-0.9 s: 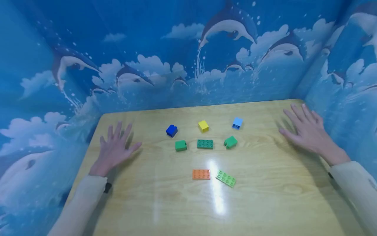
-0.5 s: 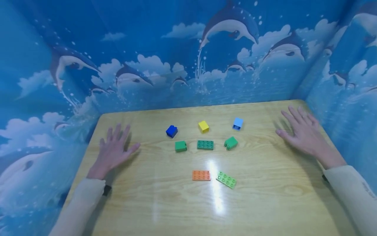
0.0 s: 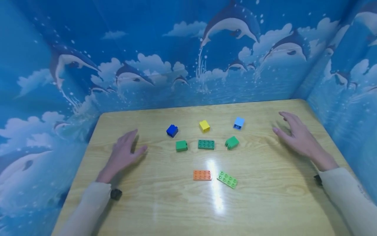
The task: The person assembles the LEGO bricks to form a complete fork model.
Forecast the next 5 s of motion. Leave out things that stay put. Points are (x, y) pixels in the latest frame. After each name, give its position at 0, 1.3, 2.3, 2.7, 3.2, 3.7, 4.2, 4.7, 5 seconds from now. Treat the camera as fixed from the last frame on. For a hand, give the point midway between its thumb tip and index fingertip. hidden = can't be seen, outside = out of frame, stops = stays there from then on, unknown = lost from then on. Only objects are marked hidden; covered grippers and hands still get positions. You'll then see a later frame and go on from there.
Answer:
green square LEGO brick: (181, 146) (181, 146) (181, 146) (182, 145) (182, 145) (182, 145) (181, 147) (174, 148) (168, 148)
green square LEGO brick: (232, 142) (232, 142) (232, 142) (232, 143) (228, 145) (226, 147) (230, 147) (234, 146) (234, 147)
left hand: (140, 138) (168, 145) (179, 145) (180, 145) (180, 145) (180, 145) (178, 147) (172, 148) (166, 147)
right hand: (278, 120) (243, 137) (234, 141) (233, 142) (229, 144) (229, 147) (231, 147) (234, 146) (234, 146)

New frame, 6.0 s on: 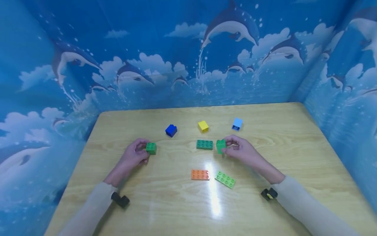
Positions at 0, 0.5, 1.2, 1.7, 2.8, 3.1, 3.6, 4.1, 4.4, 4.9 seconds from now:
green square LEGO brick: (221, 146) (210, 150) (191, 151) (172, 152) (154, 142) (150, 142) (148, 143) stops
right hand: (222, 145) (211, 149) (191, 150) (173, 150) (153, 141) (151, 143) stops

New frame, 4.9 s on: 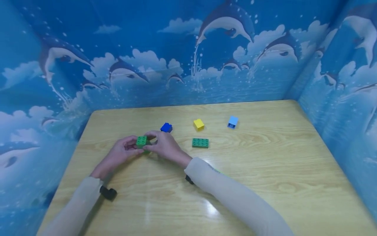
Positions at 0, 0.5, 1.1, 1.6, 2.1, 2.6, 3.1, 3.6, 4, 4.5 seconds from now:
orange flat LEGO plate: (195, 173) (195, 173) (195, 173) (195, 173) (195, 173) (198, 170) (196, 169) (196, 166) stops
light green flat LEGO plate: (222, 176) (222, 176) (222, 176) (222, 176) (222, 176) (222, 176) (221, 176) (217, 166) (213, 164) (212, 164)
left hand: (143, 146) (138, 146) (151, 164) (172, 162) (185, 166) (191, 171) (191, 172) (189, 169) stops
right hand: (143, 142) (149, 144) (173, 145) (195, 153) (216, 168) (222, 178) (223, 179) (219, 168) (215, 165) (214, 166)

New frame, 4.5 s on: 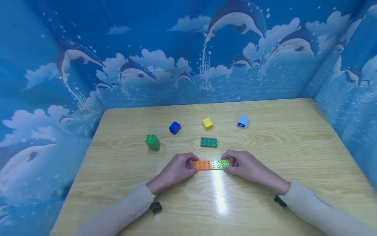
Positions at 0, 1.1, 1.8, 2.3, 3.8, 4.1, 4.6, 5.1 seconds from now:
light blue square LEGO brick: (243, 121) (243, 121) (243, 121) (243, 121) (239, 124) (238, 126) (235, 137) (231, 151)
right hand: (222, 166) (225, 163) (240, 131) (248, 117) (239, 121) (238, 124) (236, 135) (233, 150)

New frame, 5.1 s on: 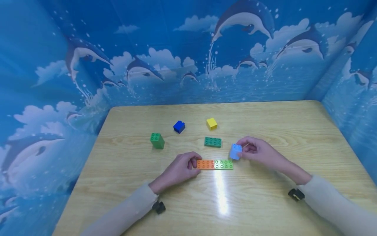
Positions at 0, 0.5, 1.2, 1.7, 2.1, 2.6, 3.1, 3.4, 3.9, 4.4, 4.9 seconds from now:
light blue square LEGO brick: (236, 152) (233, 160) (231, 162) stops
right hand: (237, 150) (234, 160) (233, 164) (232, 164) (231, 164) (230, 163) (231, 151) (230, 132) (216, 119) (211, 121) (211, 122)

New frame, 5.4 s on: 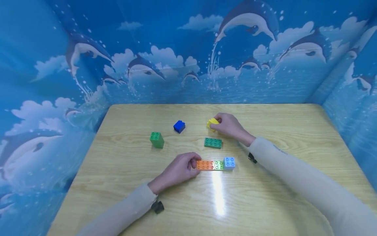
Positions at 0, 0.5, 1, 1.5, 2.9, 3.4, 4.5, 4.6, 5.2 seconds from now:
yellow square LEGO brick: (213, 124) (215, 125) (217, 128) (217, 135) (216, 161) (216, 163) stops
left hand: (200, 167) (200, 166) (200, 166) (200, 166) (200, 166) (201, 166) (200, 168) (200, 167) (196, 157)
right hand: (212, 124) (215, 123) (217, 125) (217, 133) (216, 161) (217, 165) stops

